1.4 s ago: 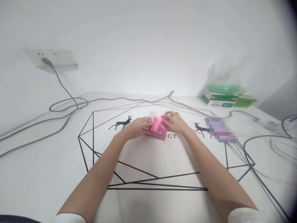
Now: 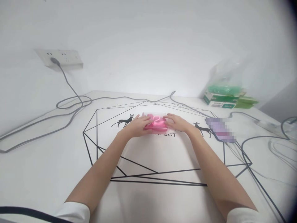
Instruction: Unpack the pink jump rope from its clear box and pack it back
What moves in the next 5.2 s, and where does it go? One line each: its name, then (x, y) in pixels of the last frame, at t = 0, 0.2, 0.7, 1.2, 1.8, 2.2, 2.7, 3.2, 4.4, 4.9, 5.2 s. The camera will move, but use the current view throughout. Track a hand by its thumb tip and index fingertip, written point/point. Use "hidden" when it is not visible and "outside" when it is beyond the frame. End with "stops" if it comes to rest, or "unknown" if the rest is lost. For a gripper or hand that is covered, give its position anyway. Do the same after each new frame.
left hand: (153, 130)/(155, 122) (156, 131)/(160, 121) (159, 131)/(160, 121) (163, 134)/(161, 122) (166, 131)/(165, 117) (165, 130)/(165, 123) (164, 132)/(166, 131) (170, 138)/(165, 137) (166, 137)/(166, 132) (170, 143)/(176, 139) (179, 152)/(176, 149)
right hand: (164, 122)/(163, 118) (165, 123)/(163, 119) (165, 125)/(163, 121) (165, 124)/(163, 116) (171, 106)/(167, 105) (169, 114)/(165, 112) (169, 125)/(167, 117) (169, 127)/(167, 118) (170, 124)/(166, 123) (168, 128)/(163, 125) (168, 126)/(165, 126)

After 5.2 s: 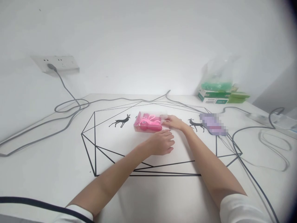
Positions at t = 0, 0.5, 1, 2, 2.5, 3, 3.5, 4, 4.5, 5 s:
left hand: (173, 147)/(170, 145) (172, 144)/(170, 135) (174, 146)/(172, 135) stops
right hand: (163, 123)/(160, 123) (164, 120)/(160, 121) (161, 124)/(157, 118) (159, 128)/(155, 118) (159, 126)/(154, 120) (158, 127)/(153, 121) (157, 128)/(153, 118) (157, 126)/(152, 121) (157, 127)/(153, 122) (158, 126)/(154, 122)

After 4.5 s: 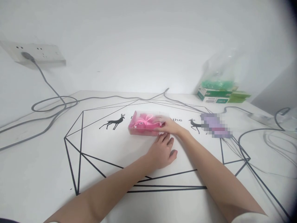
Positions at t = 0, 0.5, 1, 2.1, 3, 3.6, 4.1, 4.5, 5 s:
pink jump rope: (147, 123) (147, 124) (148, 123) (150, 124) (152, 124) (153, 124) (152, 124) (155, 124) (156, 123)
right hand: (155, 130)/(150, 123) (157, 129)/(152, 124) (158, 130)/(152, 123) (160, 129)/(153, 125) (159, 133)/(152, 123) (163, 130)/(153, 124) (162, 130)/(153, 126) (165, 129)/(158, 128) (164, 129)/(156, 122)

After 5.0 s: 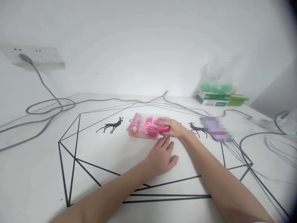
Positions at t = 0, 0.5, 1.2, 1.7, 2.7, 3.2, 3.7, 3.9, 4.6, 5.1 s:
pink jump rope: (155, 127) (158, 127) (163, 125) (165, 125) (177, 111) (169, 109) (158, 112) (155, 112) (152, 113) (151, 113)
left hand: (177, 158)/(173, 143) (179, 159)/(173, 143) (180, 154)/(175, 141) (184, 155)/(178, 141) (188, 164)/(187, 149) (155, 115)/(151, 108) (158, 114)/(145, 105) (154, 114)/(143, 103) (148, 115)/(144, 98) (148, 115)/(146, 97)
right hand: (164, 133)/(155, 125) (166, 131)/(161, 129) (170, 130)/(165, 127) (171, 130)/(168, 125) (187, 118)/(177, 112) (179, 117)/(169, 110) (167, 121)/(158, 114) (163, 122)/(155, 113) (159, 117)/(156, 116) (157, 120)/(153, 120)

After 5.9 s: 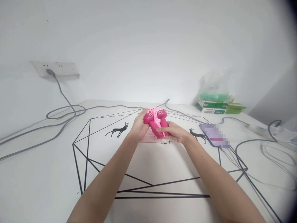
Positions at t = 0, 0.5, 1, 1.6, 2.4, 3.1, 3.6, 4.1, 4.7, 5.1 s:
pink jump rope: (156, 121) (158, 121) (158, 121) (158, 122) (158, 122) (157, 122) (161, 123) (160, 127) (159, 128) (157, 124)
left hand: (148, 109)/(150, 110) (149, 113)/(147, 106) (153, 118)/(149, 106) (150, 118)/(146, 105) (150, 118)/(146, 104) (153, 117)/(147, 105) (156, 118)/(153, 107) (153, 116)/(154, 112) (159, 122)/(159, 114) (156, 118)/(152, 114)
right hand: (156, 130)/(155, 126) (158, 130)/(157, 126) (159, 131)/(156, 126) (163, 132)/(160, 130) (166, 135)/(160, 132) (157, 135)/(155, 130) (163, 135)/(162, 133) (164, 140)/(164, 138) (162, 142)/(156, 126) (164, 130)/(162, 122)

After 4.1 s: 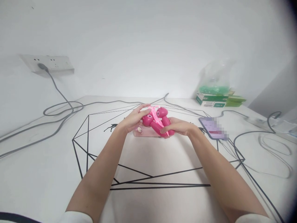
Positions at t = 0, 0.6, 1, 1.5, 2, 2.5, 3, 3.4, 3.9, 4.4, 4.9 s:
pink jump rope: (158, 121) (157, 123) (155, 118) (154, 116) (157, 117) (158, 116) (164, 118) (173, 116) (175, 120) (176, 118) (179, 114)
left hand: (151, 110)/(152, 106) (157, 116)/(157, 108) (154, 112)/(150, 108) (152, 109)/(145, 108) (155, 110)/(148, 109) (157, 111)/(149, 109) (163, 116)/(154, 107) (162, 119)/(160, 112) (164, 134)/(167, 121) (161, 132)/(165, 125) (160, 125)/(164, 117)
right hand: (162, 134)/(162, 132) (161, 136)/(154, 121) (162, 124)/(160, 116) (165, 107)/(163, 110) (172, 107)/(167, 110) (171, 107)/(173, 109) (175, 111)/(179, 110) (184, 110)/(188, 110) (184, 112)/(187, 112) (186, 112)/(190, 113) (191, 110)/(195, 111)

